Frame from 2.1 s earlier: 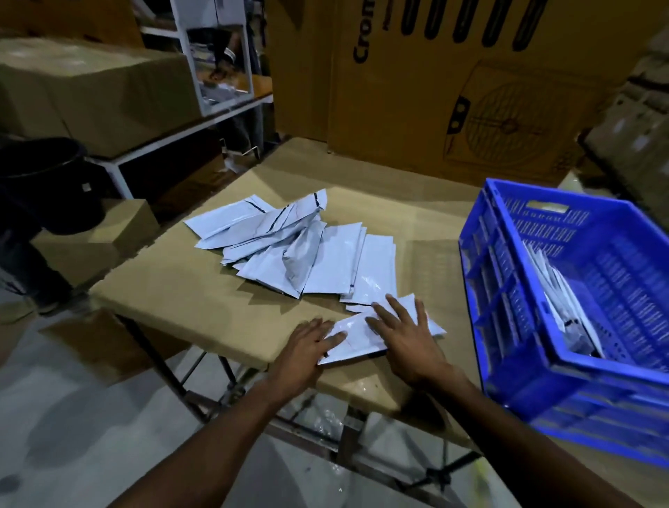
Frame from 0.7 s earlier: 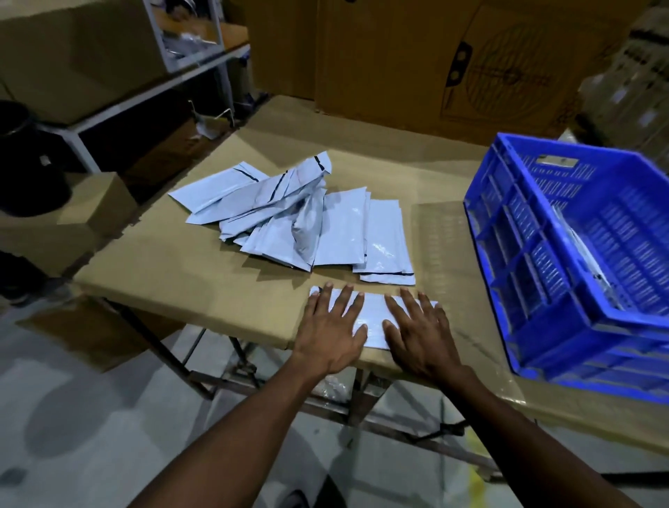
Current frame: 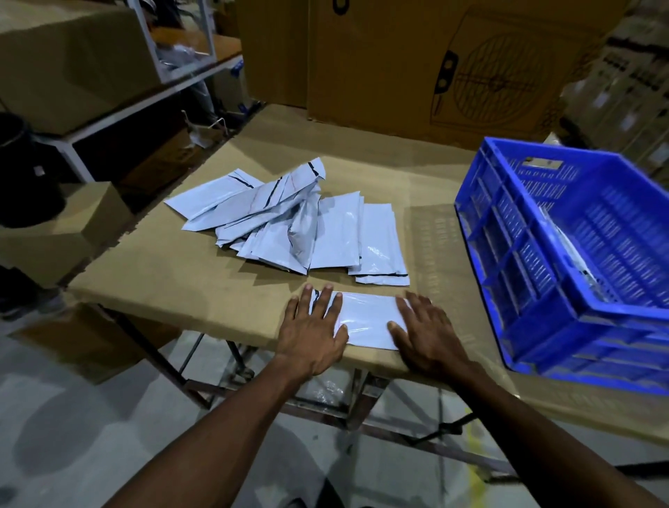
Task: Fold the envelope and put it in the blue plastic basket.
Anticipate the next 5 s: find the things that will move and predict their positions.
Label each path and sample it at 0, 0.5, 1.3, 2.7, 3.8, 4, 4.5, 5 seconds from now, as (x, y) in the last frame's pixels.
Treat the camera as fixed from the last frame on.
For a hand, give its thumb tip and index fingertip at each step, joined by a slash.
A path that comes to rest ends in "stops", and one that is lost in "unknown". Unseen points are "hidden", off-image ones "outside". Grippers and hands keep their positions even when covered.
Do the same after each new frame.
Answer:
white plastic envelope with black stripe: (368, 319) (369, 319) (372, 318) (560, 209) (581, 264) hidden hidden hidden
left hand: (344, 324)/(337, 292) (377, 319)/(376, 298) (354, 325)/(347, 289) (441, 324)/(429, 286) (451, 320)/(435, 296) (440, 325)/(428, 303) (355, 312)/(344, 294) (357, 314)/(342, 291)
right hand: (394, 323)/(401, 298) (381, 328)/(378, 312) (385, 339)/(382, 339) (580, 206)/(563, 189) (578, 230)/(567, 217) (557, 199)/(544, 189) (404, 252)/(389, 244) (401, 269)/(395, 265)

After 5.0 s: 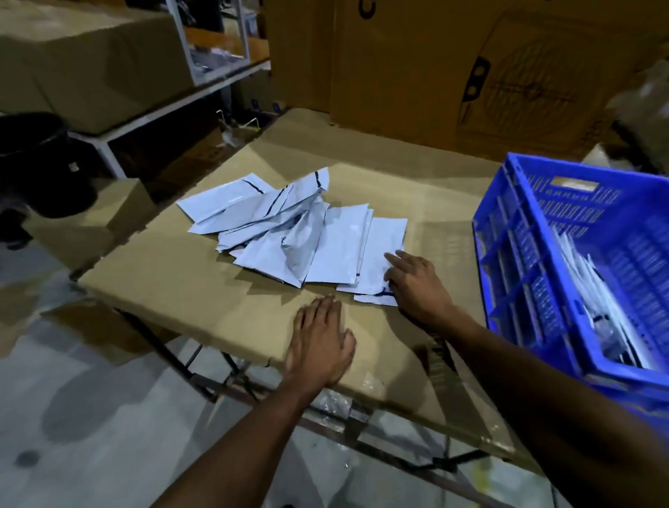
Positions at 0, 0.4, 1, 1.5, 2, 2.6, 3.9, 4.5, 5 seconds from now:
white plastic envelope with black stripe: (378, 255) (386, 298) (371, 339) (375, 333) (375, 335) (369, 340) (371, 339) (374, 341) (370, 327)
left hand: (346, 335)/(335, 308) (335, 348)/(346, 311) (298, 333)/(309, 302) (380, 336)/(384, 312) (375, 343)/(371, 320) (344, 346)/(334, 306) (350, 341)/(346, 308) (349, 340)/(346, 308) (343, 341)/(357, 316)
right hand: (400, 290)/(394, 285) (362, 349)/(357, 338) (365, 360)/(374, 321) (388, 348)/(386, 327) (386, 345)/(384, 320) (378, 344)/(386, 321) (369, 343)/(377, 318) (386, 377)/(391, 336) (405, 363)/(384, 333)

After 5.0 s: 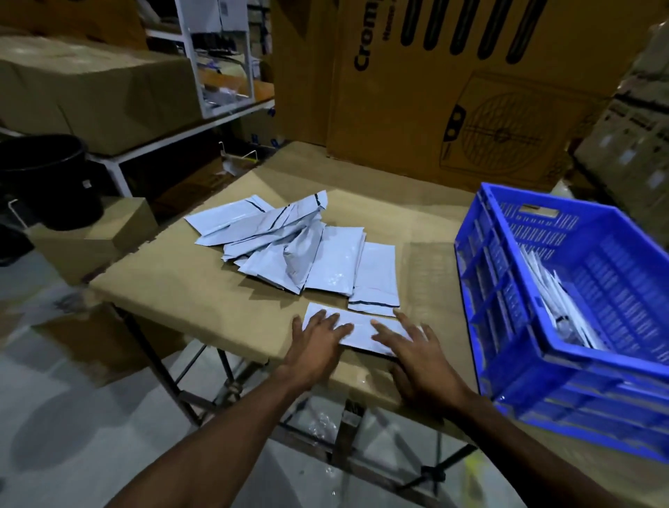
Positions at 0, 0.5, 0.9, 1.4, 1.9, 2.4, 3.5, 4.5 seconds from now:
white plastic envelope with black stripe: (363, 331) (387, 279) (520, 240) (634, 271) (596, 324) hidden hidden hidden
white plastic envelope with black stripe: (376, 277) (376, 277) (376, 277) (376, 277) (376, 277) (376, 277) (374, 274) (377, 339)
left hand: (338, 343)/(351, 320) (347, 328)/(327, 285) (408, 355)/(401, 318) (446, 356)/(436, 331) (444, 356)/(433, 336) (405, 354)/(395, 337) (346, 329)/(330, 296) (327, 332)/(327, 312)
right hand: (395, 359)/(376, 330) (416, 313)/(400, 304) (528, 246)/(519, 231) (643, 281)/(620, 262) (587, 327)/(583, 321) (476, 245)/(472, 238) (377, 302)/(373, 294) (369, 363)/(375, 330)

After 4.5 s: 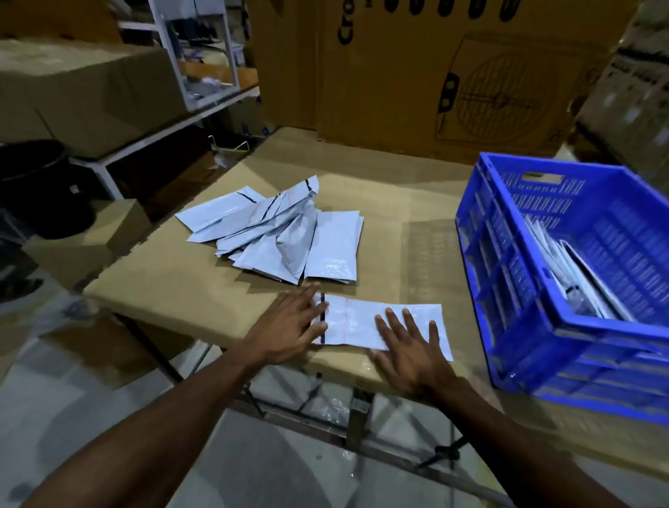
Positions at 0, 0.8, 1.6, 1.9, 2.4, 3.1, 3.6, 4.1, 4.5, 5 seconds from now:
white plastic envelope with black stripe: (380, 325) (380, 326) (381, 327) (377, 327) (375, 328) (369, 328) (374, 324) (381, 306) (376, 301) (526, 224)
left hand: (328, 322)/(328, 302) (370, 341)/(369, 303) (339, 327)/(334, 296) (339, 330)/(333, 297) (371, 340)/(373, 311) (345, 331)/(344, 299) (351, 330)/(353, 299) (351, 326)/(362, 308) (360, 312)/(351, 278) (409, 321)/(401, 294)
right hand: (373, 350)/(378, 316) (363, 327)/(369, 300) (363, 322)/(366, 294) (372, 331)/(376, 303) (375, 336)/(374, 319) (373, 332)/(374, 305) (383, 353)/(385, 342) (395, 340)/(381, 333) (403, 325)/(391, 321) (521, 217)/(510, 204)

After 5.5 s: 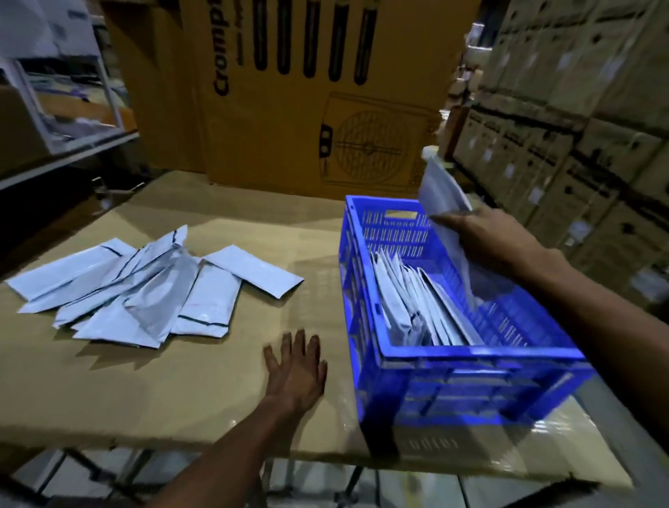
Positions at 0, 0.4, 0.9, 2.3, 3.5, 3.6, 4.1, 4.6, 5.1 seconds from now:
white plastic envelope with black stripe: (455, 230) (479, 294) (456, 309) (436, 299) hidden hidden hidden hidden hidden
white plastic envelope: (254, 270) (254, 270) (254, 270) (254, 270) (248, 266) (249, 267) (261, 284) (240, 370) (239, 381)
left hand: (322, 358)/(314, 337) (324, 363)/(313, 349) (322, 365)/(312, 347) (325, 361)/(315, 339) (221, 352)/(211, 323) (222, 352)/(211, 322) (226, 352)/(210, 318) (210, 390)/(220, 366) (218, 401)/(227, 371)
right hand: (463, 239)/(430, 215) (475, 309)/(454, 292) (435, 323)/(434, 284) (415, 294)/(424, 288) (251, 299)/(259, 288) (256, 301)/(259, 282) (278, 318)/(269, 293) (282, 404)/(249, 368) (224, 385)/(227, 357)

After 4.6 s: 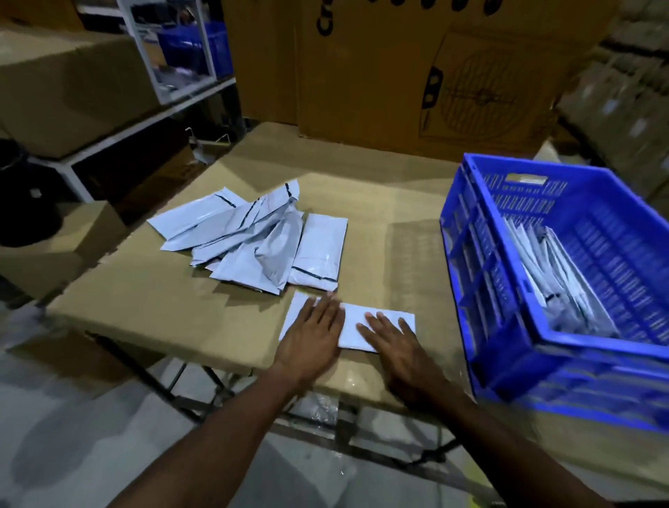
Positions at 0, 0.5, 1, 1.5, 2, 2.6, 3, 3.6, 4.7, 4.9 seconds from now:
white plastic envelope: (349, 325) (351, 336) (350, 335) (346, 336) (351, 336) (350, 335) (355, 336) (354, 335) (342, 313) (363, 271)
left hand: (328, 339)/(332, 318) (337, 351)/(339, 324) (343, 341)/(342, 320) (318, 339)/(313, 307) (317, 338)/(312, 306) (328, 334)/(326, 318) (334, 341)/(330, 312) (328, 339)/(323, 307) (317, 323)/(312, 289) (328, 327)/(302, 285)
right hand: (396, 363)/(364, 325) (351, 338)/(344, 311) (355, 345)/(353, 318) (357, 346)/(368, 317) (333, 334)/(337, 309) (356, 340)/(353, 312) (373, 340)/(380, 313) (364, 352)/(376, 310) (371, 337)/(362, 336) (394, 306)/(367, 293)

